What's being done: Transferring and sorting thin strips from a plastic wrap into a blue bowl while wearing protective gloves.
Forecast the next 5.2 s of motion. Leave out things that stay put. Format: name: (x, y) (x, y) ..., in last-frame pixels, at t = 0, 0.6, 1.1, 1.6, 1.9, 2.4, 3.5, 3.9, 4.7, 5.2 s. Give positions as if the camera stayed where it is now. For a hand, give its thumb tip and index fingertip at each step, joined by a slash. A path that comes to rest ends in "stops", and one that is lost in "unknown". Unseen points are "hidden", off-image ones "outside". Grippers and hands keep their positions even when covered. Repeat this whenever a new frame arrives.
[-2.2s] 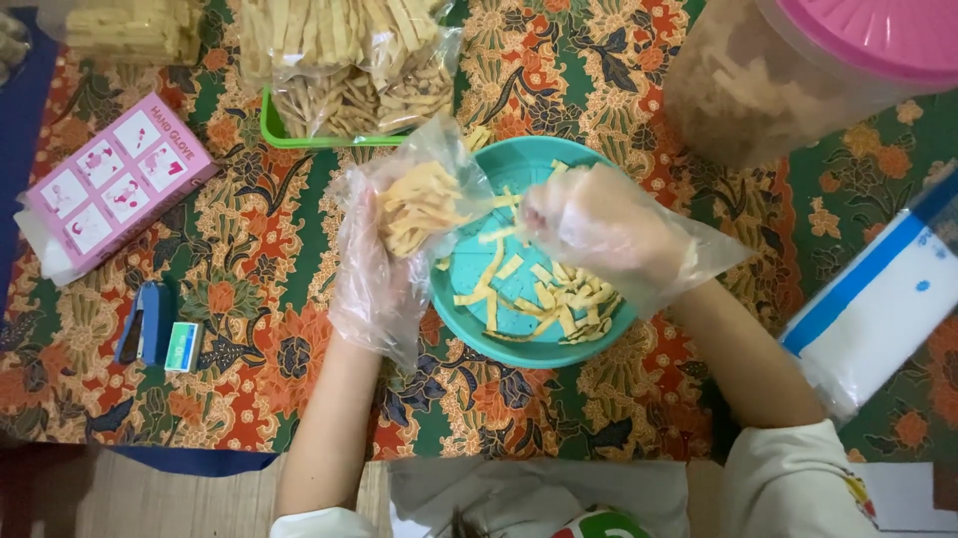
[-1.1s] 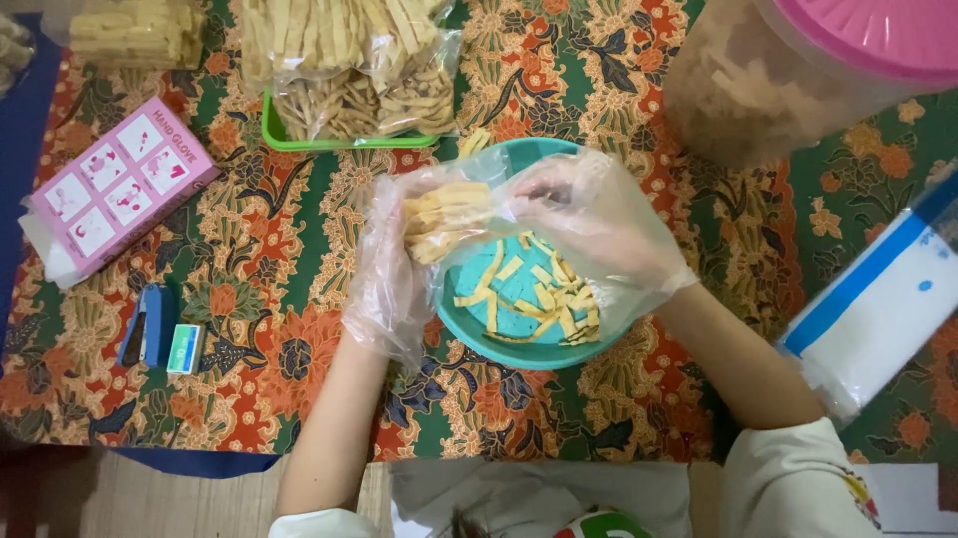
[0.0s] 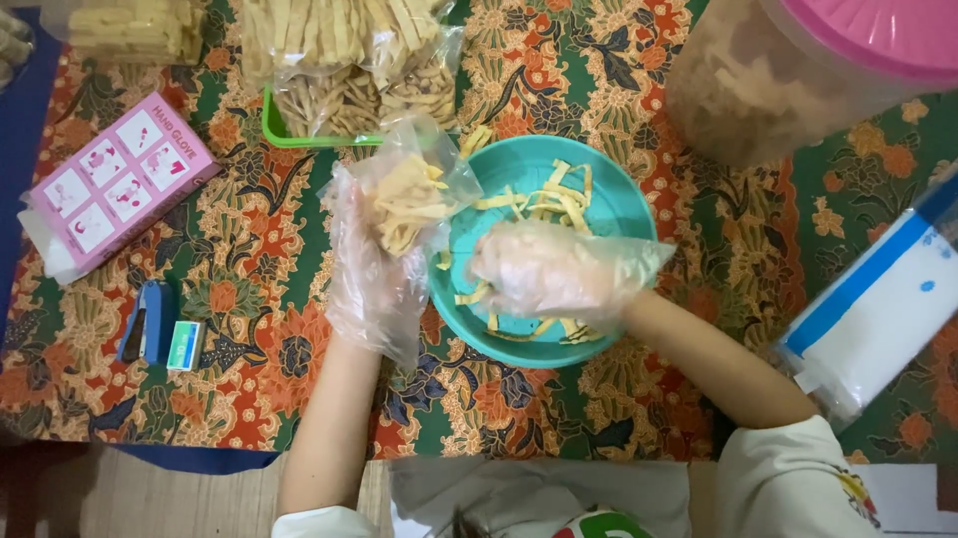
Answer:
clear plastic bag of snack strips: (416, 191) (418, 193) (420, 192) (421, 193) (421, 194) (434, 203) (445, 213) stops
orange snack strip: hidden hidden hidden hidden hidden (533, 182) (507, 219) (501, 203) (496, 205) (493, 207)
left hand: (427, 232)/(350, 180) (436, 224)/(364, 162) (422, 212)/(380, 167) (393, 199)/(396, 177) (373, 186)/(406, 179) (357, 162)/(423, 172) (412, 204)/(441, 177) (391, 198)/(445, 180) (420, 197)/(432, 194) (408, 180)/(434, 170)
right hand: (523, 234)/(495, 225) (512, 241)/(536, 253) (512, 226)/(536, 236) (540, 325)/(567, 317) (543, 298)/(555, 303) (575, 205)/(570, 205) (583, 227)/(550, 204) (578, 225)/(525, 191) (541, 227)/(506, 225) (524, 229)/(519, 225)

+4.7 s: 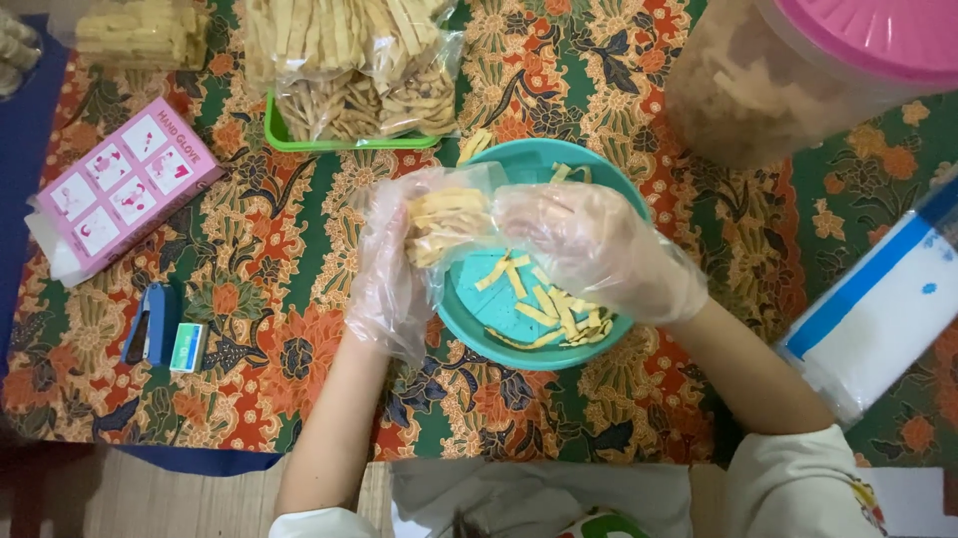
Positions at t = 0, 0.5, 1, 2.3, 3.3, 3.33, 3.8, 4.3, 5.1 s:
clear plastic bag of snack strips: (452, 218) (450, 217) (450, 218) (458, 232) (462, 232) (462, 233) (466, 232) (467, 243) (465, 233)
orange snack strip: (493, 208) (489, 209) hidden (498, 225) (492, 230) (492, 230) hidden hidden hidden
left hand: (419, 200)/(431, 197) (407, 183)/(432, 173) (406, 195)/(422, 189) (414, 210)/(430, 193) (438, 220)/(439, 206) (439, 221)/(439, 207) (447, 219)/(450, 207) (445, 220)/(451, 218) (426, 215)/(432, 197)
right hand: (537, 229)/(503, 227) (519, 231)/(515, 227) (523, 217)/(499, 217) (519, 232)/(506, 225) (506, 253)/(508, 236) (507, 249)/(508, 234) (515, 243)/(503, 232) (518, 258)/(508, 251) (511, 249)/(507, 236)

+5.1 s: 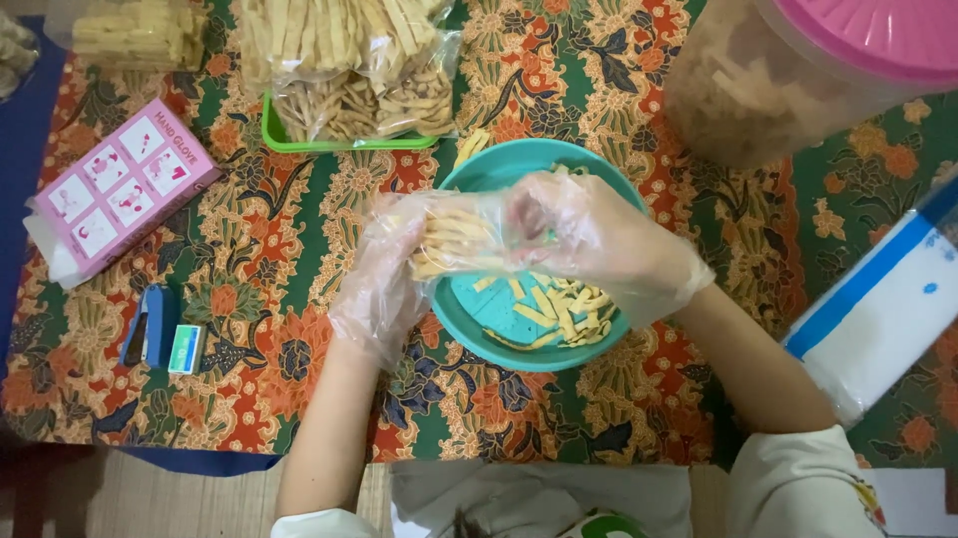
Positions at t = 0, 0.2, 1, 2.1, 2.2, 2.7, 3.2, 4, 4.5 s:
clear plastic bag of snack strips: (463, 236) (459, 236) (443, 216) (432, 223) (432, 222) (441, 230) (457, 232) (460, 246) (437, 221)
long orange snack strip: hidden hidden hidden (539, 215) (532, 188) (498, 232) hidden hidden hidden
left hand: (424, 217)/(430, 199) (422, 218)/(424, 202) (415, 203)/(418, 194) (402, 224)/(383, 190) (348, 189)/(448, 197) (364, 192)/(450, 197) (412, 210)/(445, 207) (448, 233)/(448, 187) (418, 216)/(433, 179)
right hand: (509, 252)/(505, 239) (511, 247)/(497, 241) (531, 243)/(547, 258) (577, 191)/(569, 203) (572, 183)/(565, 195) (516, 230)/(492, 226) (504, 231)/(502, 227) (515, 240)/(518, 253) (545, 250)/(542, 270)

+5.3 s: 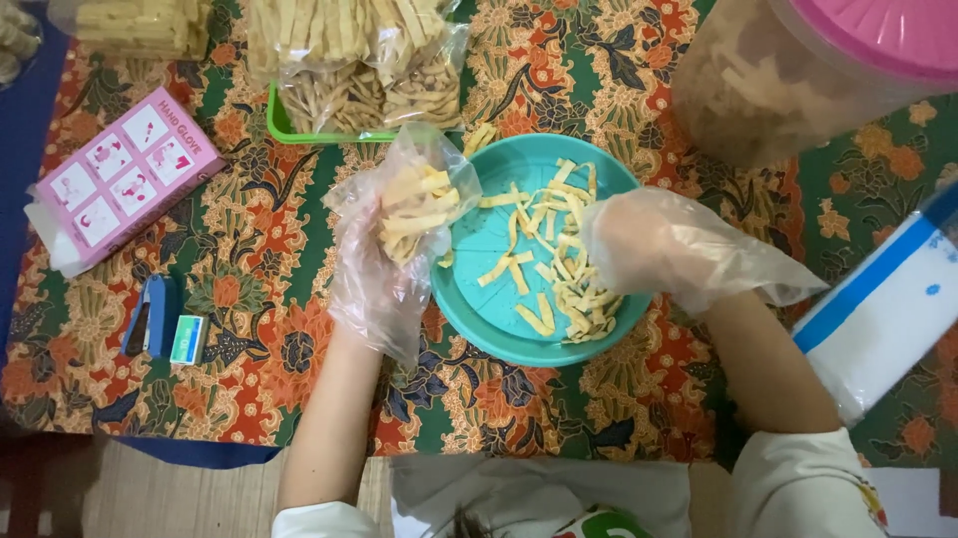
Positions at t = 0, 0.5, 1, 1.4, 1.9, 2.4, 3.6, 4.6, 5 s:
clear plastic bag of snack strips: (424, 200) (432, 201) (431, 200) (430, 200) (432, 200) (431, 202) (435, 204) (458, 220) (470, 228)
long yellow snack strip: hidden hidden hidden hidden hidden hidden hidden (536, 180) (519, 199)
left hand: (438, 239)/(376, 192) (441, 241)/(386, 193) (426, 228)/(404, 177) (439, 242)/(389, 190) (440, 240)/(387, 190) (440, 245)/(384, 197) (415, 222)/(404, 178) (378, 186)/(459, 183) (389, 174)/(473, 177)
right hand: (638, 287)/(635, 264) (591, 274)/(601, 291) (562, 219)/(572, 240) (558, 216)/(571, 230) (563, 210)/(565, 206) (581, 192)/(575, 214) (599, 254)/(603, 257) (566, 157)/(561, 156) (544, 180)/(541, 174)

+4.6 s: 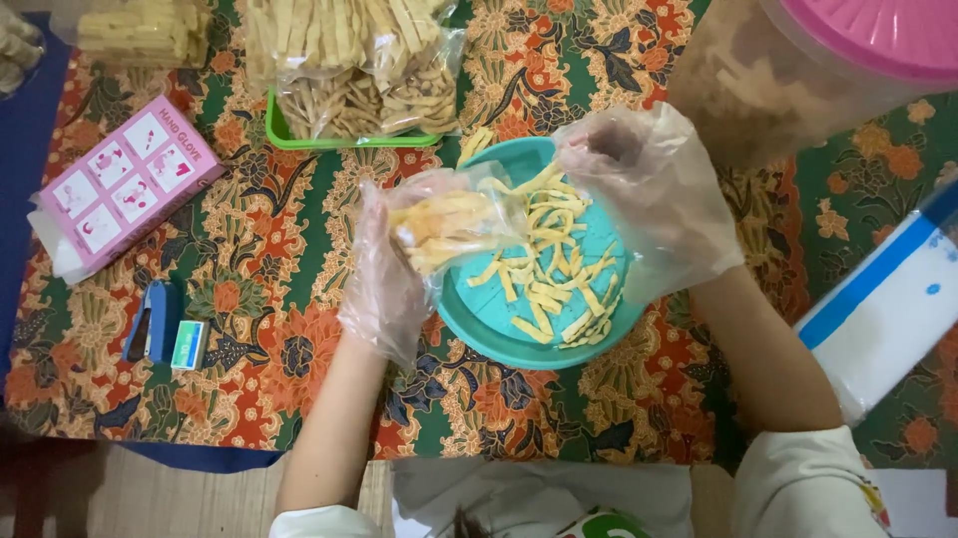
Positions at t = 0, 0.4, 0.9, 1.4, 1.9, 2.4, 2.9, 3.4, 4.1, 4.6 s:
clear plastic bag of snack strips: (455, 223) (467, 231) (474, 238) (475, 241) (464, 233) (478, 243) (470, 253) (472, 258) (450, 225) (452, 225)
long yellow snack strip: (531, 182) (514, 201) (506, 211) (484, 217) hidden hidden hidden hidden hidden hidden
left hand: (375, 190)/(455, 186) (385, 178)/(469, 181) (431, 185)/(458, 197) (435, 182)/(454, 200) (442, 187)/(440, 201) (446, 190)/(454, 204) (381, 177)/(475, 204) (449, 208)/(470, 201) (409, 174)/(428, 175) (416, 181)/(434, 180)
right hand: (561, 160)/(556, 158) (539, 183)/(536, 177) (519, 192)/(525, 178) (521, 209)/(525, 218) (512, 211)/(513, 197) (523, 209)/(513, 203) (532, 242)/(477, 203) (500, 239)/(491, 222) (625, 245)/(611, 234) (595, 207)/(597, 232)

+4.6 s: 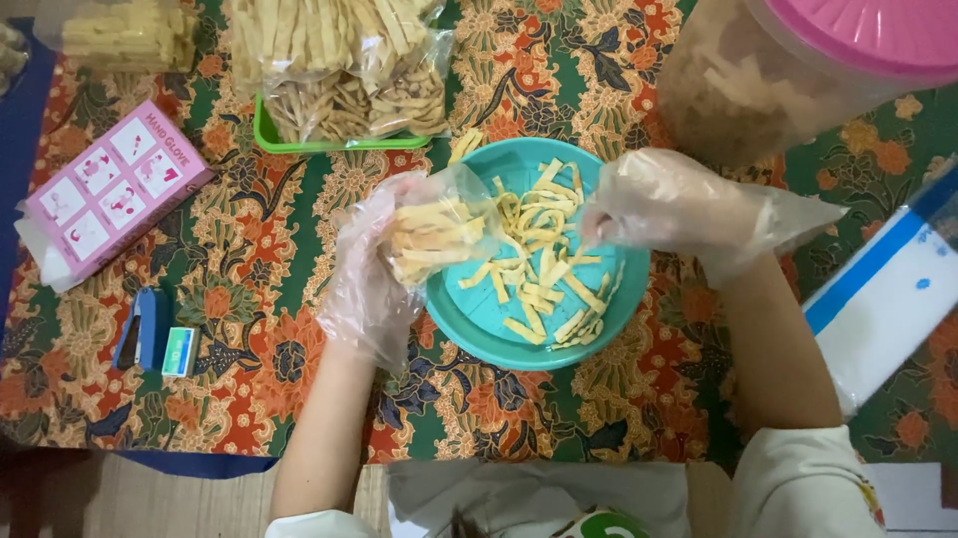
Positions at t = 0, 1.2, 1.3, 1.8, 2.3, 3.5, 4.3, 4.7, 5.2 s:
wide golden snack strip: hidden hidden hidden hidden (563, 157) (495, 187) (454, 207) hidden hidden
left hand: (404, 184)/(423, 183) (399, 191)/(416, 179) (399, 191)/(417, 179) (394, 195)/(418, 181) (402, 230)/(377, 197) (366, 194)/(442, 180) (399, 181)/(446, 188) (418, 205)/(435, 185) (401, 182)/(419, 182)
right hand: (585, 207)/(587, 232) (593, 308)/(599, 325) (597, 295)/(604, 310) (584, 283)/(589, 298) (550, 180)/(556, 99) (533, 167)/(508, 169) (499, 205)/(496, 209) (531, 175)/(513, 193) (623, 280)/(619, 294)

